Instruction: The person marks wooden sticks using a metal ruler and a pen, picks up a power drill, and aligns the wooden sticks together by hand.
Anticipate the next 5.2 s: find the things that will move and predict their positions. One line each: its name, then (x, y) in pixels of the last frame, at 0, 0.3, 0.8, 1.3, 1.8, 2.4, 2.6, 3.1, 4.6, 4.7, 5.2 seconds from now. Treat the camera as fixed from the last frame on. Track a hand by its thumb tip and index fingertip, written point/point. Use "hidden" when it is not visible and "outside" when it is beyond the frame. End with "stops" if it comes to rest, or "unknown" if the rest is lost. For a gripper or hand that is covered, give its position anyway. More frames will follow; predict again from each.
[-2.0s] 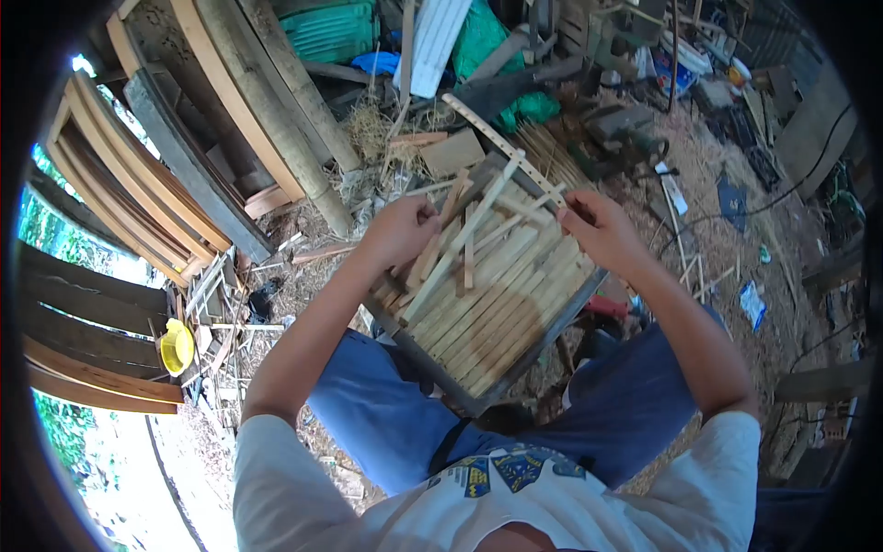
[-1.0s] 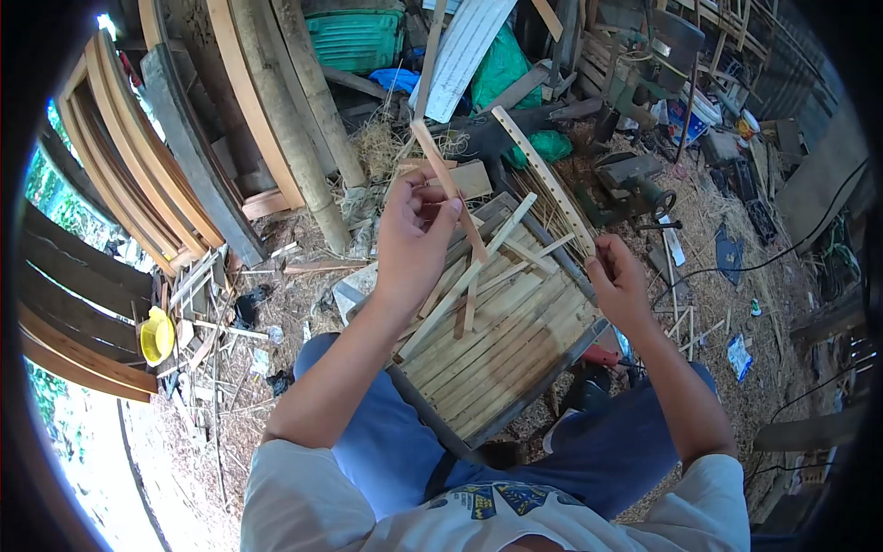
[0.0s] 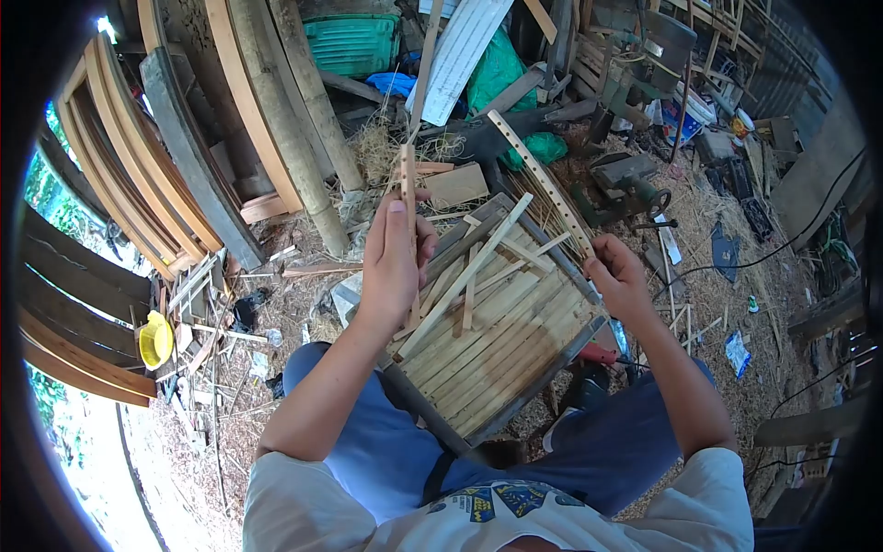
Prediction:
short brown wooden stick with drilled holes: (411, 232) (417, 218) (436, 218) (434, 260) (442, 282) (461, 302) (465, 302) (474, 304) (473, 359) stops
long pale wooden stick with drilled holes: (553, 195) (547, 202) (552, 211) (562, 233) (563, 239) (563, 258) (567, 263) (579, 264) (587, 277) stops
dark pen: hidden hidden hidden (615, 261) (613, 266) (615, 274) (616, 273) (623, 272) (610, 282) stops
left hand: (403, 199)/(428, 202) (409, 198)/(428, 200) (436, 210)/(437, 206) (433, 205)/(447, 208) (438, 214)/(441, 264) (461, 240)/(457, 286) (460, 237)/(463, 286) (468, 234)/(476, 293) (480, 275)/(465, 307) (481, 277)/(467, 309) (483, 280)/(473, 314)
right hand: (586, 262)/(583, 252) (585, 266)/(582, 255) (597, 264)/(593, 250) (594, 260)/(590, 246) (594, 264)/(588, 249) (593, 272)/(586, 259) (596, 273)/(589, 261) (604, 271)/(597, 260) (592, 283)/(585, 273) stops

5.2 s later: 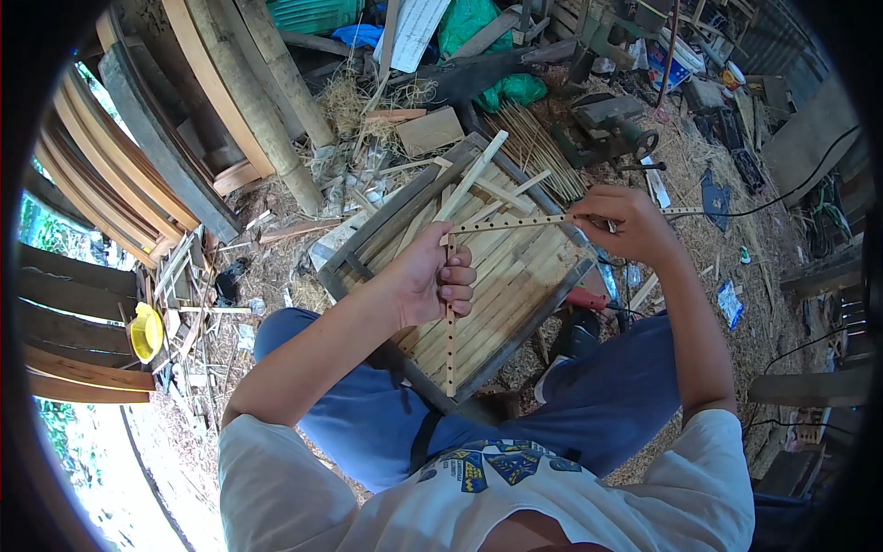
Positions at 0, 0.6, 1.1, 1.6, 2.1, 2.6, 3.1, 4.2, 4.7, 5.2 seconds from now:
short brown wooden stick with drilled holes: (450, 315) (451, 313) (452, 311) (452, 310) (444, 295) (442, 267) hidden (450, 269) stops
right hand: (579, 224)/(572, 214) (577, 224)/(571, 216) (577, 223)/(571, 215) (577, 224)/(568, 214) (576, 222)/(563, 207) (577, 221)/(565, 198) (583, 214)/(580, 199) stops

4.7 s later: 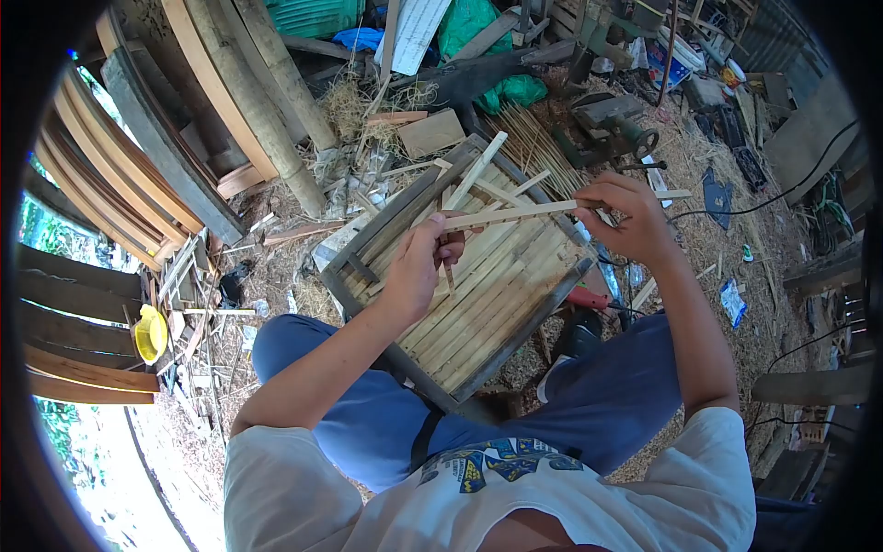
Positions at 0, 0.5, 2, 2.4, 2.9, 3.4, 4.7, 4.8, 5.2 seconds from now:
left hand: (437, 215)/(472, 224) (437, 215)/(475, 222) (433, 216)/(451, 236) (431, 217)/(450, 236) (429, 212)/(451, 230) (431, 214)/(452, 230) (441, 237)/(462, 233) stops

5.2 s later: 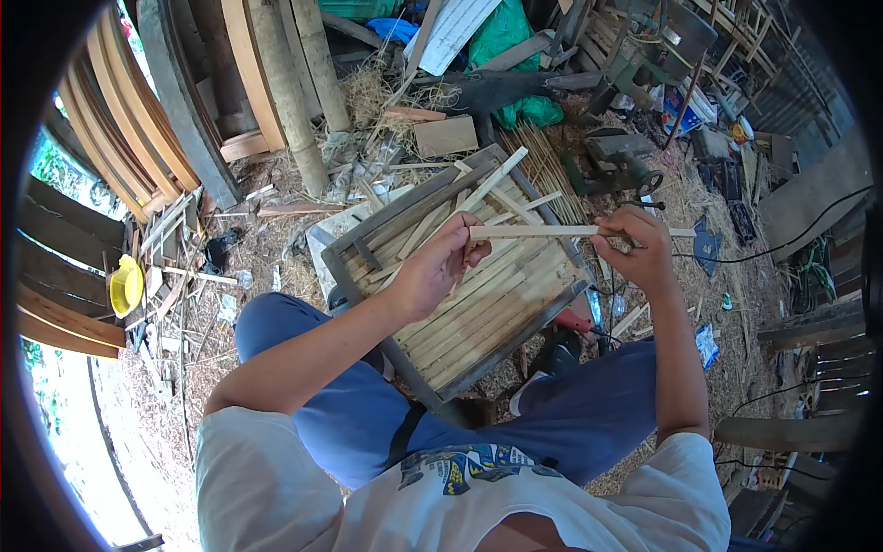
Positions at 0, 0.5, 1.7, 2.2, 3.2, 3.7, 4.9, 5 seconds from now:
short brown wooden stick with drilled holes: (459, 272) (457, 270) (446, 262) (440, 262) (415, 274) (410, 267) (443, 237) (443, 237)
long pale wooden stick with drilled holes: (584, 230) (581, 230) (582, 234) (582, 234) (554, 255) (530, 265) (512, 275) (511, 274)
dark pen: (620, 241) (619, 242) (620, 242) (620, 242) (576, 253) hidden hidden hidden
left hand: (464, 228)/(482, 232) (465, 233)/(465, 227) (476, 250)/(468, 237) (473, 250)/(464, 238) (410, 198)/(406, 198) (389, 195)/(386, 197) (402, 237)/(394, 220) (422, 250)/(419, 230)
right hand: (595, 238)/(602, 227) (594, 238)/(602, 225) (594, 239)/(600, 225) (595, 239)/(599, 225) (554, 253)/(559, 247) (529, 272)/(526, 262) (528, 273)/(520, 261) (532, 268)/(525, 255)

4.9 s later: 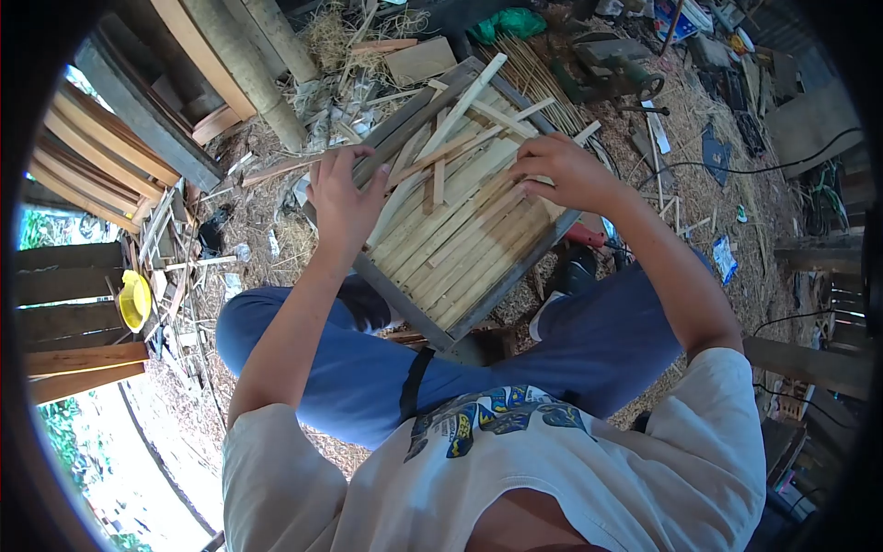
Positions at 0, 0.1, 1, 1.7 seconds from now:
left hand: (380, 171)/(367, 155) (403, 180)/(395, 160) (497, 259)/(503, 215) (512, 215)/(525, 173)
right hand: (527, 189)/(516, 177) (530, 182)/(521, 169) (617, 203)/(618, 202) (565, 239)/(574, 216)

